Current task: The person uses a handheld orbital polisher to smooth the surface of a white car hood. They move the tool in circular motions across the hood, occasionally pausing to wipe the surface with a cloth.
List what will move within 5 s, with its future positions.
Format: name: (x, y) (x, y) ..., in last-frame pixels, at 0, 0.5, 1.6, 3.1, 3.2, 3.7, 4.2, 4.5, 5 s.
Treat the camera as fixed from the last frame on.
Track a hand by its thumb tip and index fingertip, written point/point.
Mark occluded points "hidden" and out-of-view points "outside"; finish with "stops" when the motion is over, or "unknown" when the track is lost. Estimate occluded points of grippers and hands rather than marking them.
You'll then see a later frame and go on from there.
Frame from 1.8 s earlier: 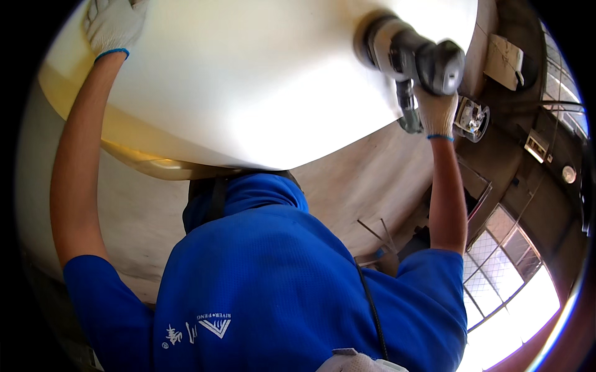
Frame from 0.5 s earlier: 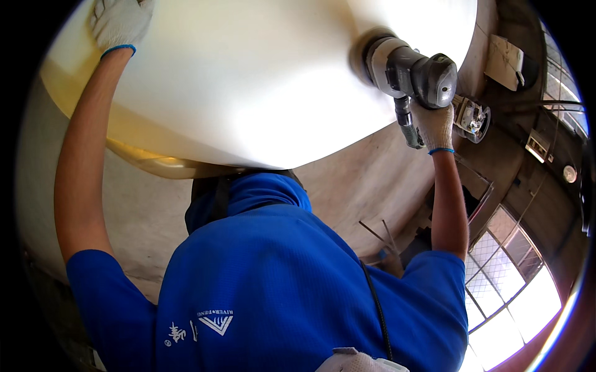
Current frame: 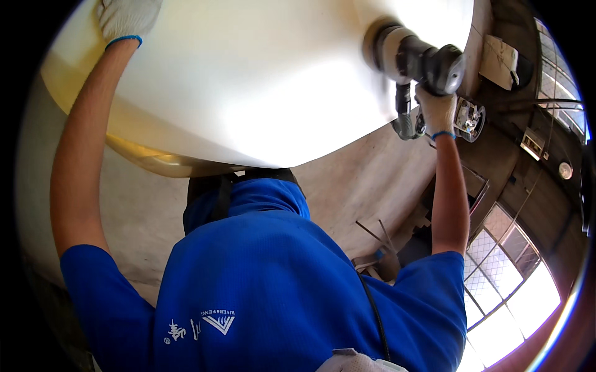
grey and black orbital polisher: (416, 59) (431, 45) (426, 39) (423, 51) (424, 42) (428, 34) (424, 40) (427, 30) (414, 55)
right hand: (419, 85)/(421, 81) (433, 72)/(437, 67) (421, 72)/(432, 55) (423, 86)/(434, 63) (421, 82)/(431, 58) (426, 71)/(437, 45) (418, 79)/(431, 45) (423, 63)/(434, 40) (418, 99)/(429, 63)

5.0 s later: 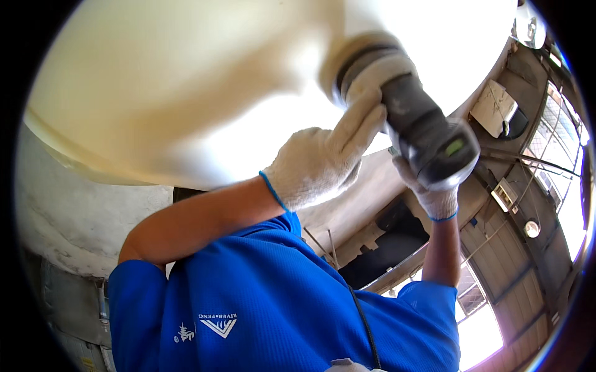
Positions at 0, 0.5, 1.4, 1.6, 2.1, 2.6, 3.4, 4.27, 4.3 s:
grey and black orbital polisher: (410, 110) (423, 107) (439, 95) (455, 82) (466, 71) (452, 96) (471, 78) (412, 131) (411, 131)
left hand: (347, 158)/(377, 102) (361, 148)/(394, 99) (370, 126)/(405, 73) (378, 117)/(412, 66) (401, 103)/(426, 50) (390, 131)/(421, 75) (318, 102)/(352, 54) (300, 97)/(349, 54) (297, 97)/(345, 55)
right hand: (393, 164)/(425, 122) (411, 153)/(438, 115) (418, 137)/(446, 106) (426, 125)/(455, 97) (436, 105)/(462, 85) (425, 133)/(454, 111) (462, 102)/(465, 101) (395, 166)/(422, 146) (395, 168)/(423, 144)

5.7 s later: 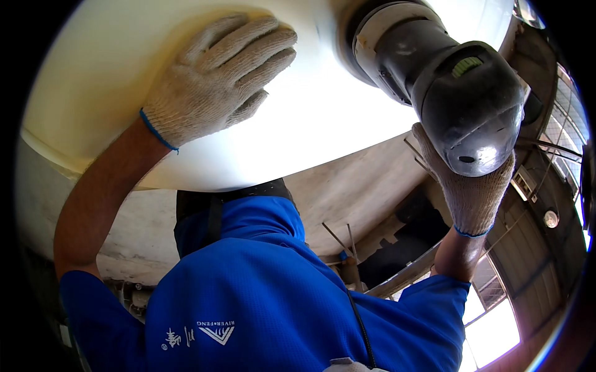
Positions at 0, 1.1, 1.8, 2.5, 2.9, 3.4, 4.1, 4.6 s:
right hand: (415, 138)/(463, 95) (409, 147)/(452, 103) (404, 141)/(446, 103) (408, 124)/(459, 76) (409, 132)/(457, 97) (414, 132)/(464, 90) (414, 133)/(456, 89) (407, 138)/(455, 95)

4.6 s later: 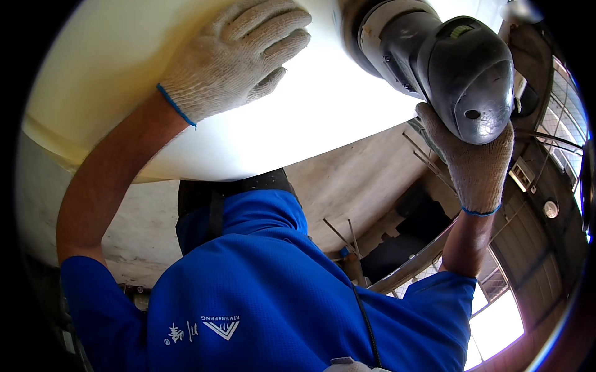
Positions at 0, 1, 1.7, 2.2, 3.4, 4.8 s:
grey and black orbital polisher: (441, 63) (442, 60) (468, 37) outside outside (395, 2)
left hand: (275, 63)/(303, 34) (275, 60)/(300, 29) (331, 35)/(349, 3) outside unknown
right hand: (420, 110)/(461, 71) (422, 107)/(461, 75) (415, 63)/(446, 20) (320, 50)/outside (397, 46)/outside (391, 70)/outside

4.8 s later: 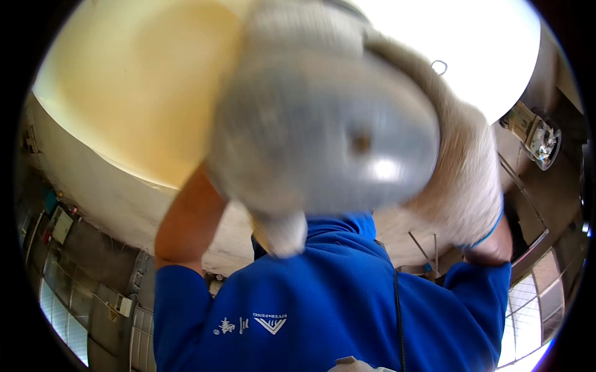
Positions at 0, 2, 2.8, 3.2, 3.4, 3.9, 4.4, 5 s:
grey and black orbital polisher: (321, 121) (427, 21) (446, 101) (370, 44) (378, 99) (475, 141) (495, 120) (462, 135)
right hand: (359, 166)/(374, 55) (437, 55)/(447, 49) (443, 145)/(487, 105) (379, 65)/(392, 17) (386, 144)/(397, 89) (466, 181)/(485, 150) (485, 158)/(497, 130) (451, 174)/(477, 130)

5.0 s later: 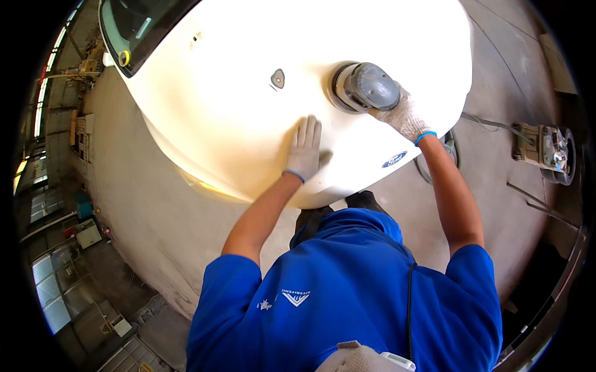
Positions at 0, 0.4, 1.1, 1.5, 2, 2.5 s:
grey and black orbital polisher: (363, 87) (353, 95) (341, 182) (324, 165) (342, 96) (289, 54)
left hand: (329, 153)/(315, 123) (299, 191)/(293, 181) (327, 180)/(328, 146) (235, 177)/(272, 154) (204, 163)/(215, 157) (200, 119)/(190, 109)
right hand: (369, 112)/(381, 85) (374, 119)/(374, 91) (368, 211)/(362, 178) (347, 190)/(343, 154) (355, 122)/(361, 96) (305, 70)/(315, 67)

